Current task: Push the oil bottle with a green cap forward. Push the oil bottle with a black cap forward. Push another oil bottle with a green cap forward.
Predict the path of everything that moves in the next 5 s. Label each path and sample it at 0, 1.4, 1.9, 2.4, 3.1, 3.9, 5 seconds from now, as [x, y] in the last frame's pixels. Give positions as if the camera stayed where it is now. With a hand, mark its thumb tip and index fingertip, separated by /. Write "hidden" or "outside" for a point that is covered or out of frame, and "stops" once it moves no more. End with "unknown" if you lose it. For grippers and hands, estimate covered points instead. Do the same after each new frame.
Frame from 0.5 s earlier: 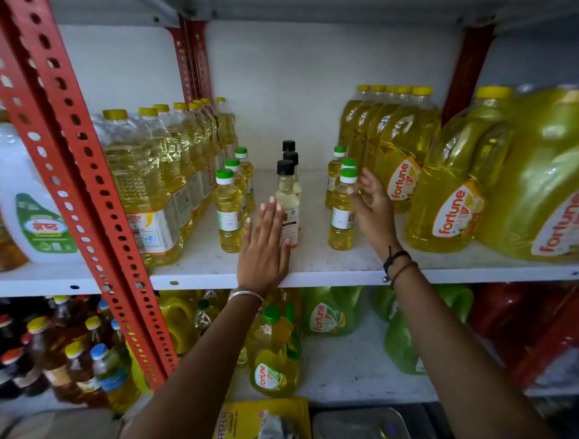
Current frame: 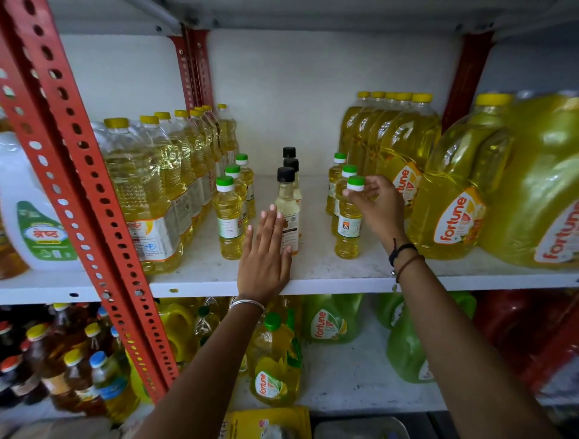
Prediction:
small oil bottle with green cap: [350, 221] [364, 234] [365, 235] [372, 232] stops
small oil bottle with black cap: [288, 214] [288, 214] [288, 214] [288, 214] [289, 218] [291, 219] [291, 234]
left hand: [287, 243]/[276, 213] [288, 244]/[277, 214] [287, 244]/[277, 213] [237, 245]/[226, 213] stops
right hand: [344, 190]/[358, 182] [364, 199]/[368, 193] [367, 203]/[373, 196] [316, 193]/[321, 186] [283, 195]/[295, 181] [284, 195]/[293, 192] [286, 208]/[303, 197]

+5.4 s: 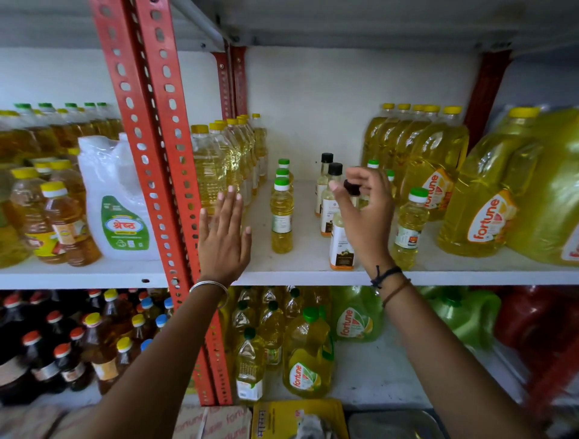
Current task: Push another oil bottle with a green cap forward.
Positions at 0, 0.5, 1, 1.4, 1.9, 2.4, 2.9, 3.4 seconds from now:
small oil bottle with green cap: [281, 217] [276, 218] [272, 219] [271, 220] [271, 220] [273, 224] [274, 231] [273, 231]
left hand: [245, 223]/[235, 192] [235, 230]/[226, 198] stops
right hand: [335, 181]/[348, 172] [278, 196]/[285, 176] [268, 190]/[281, 179] [264, 188]/[283, 179] [265, 191]/[278, 182] [269, 195]/[276, 186] [269, 200]/[277, 191] [271, 200]/[277, 196]

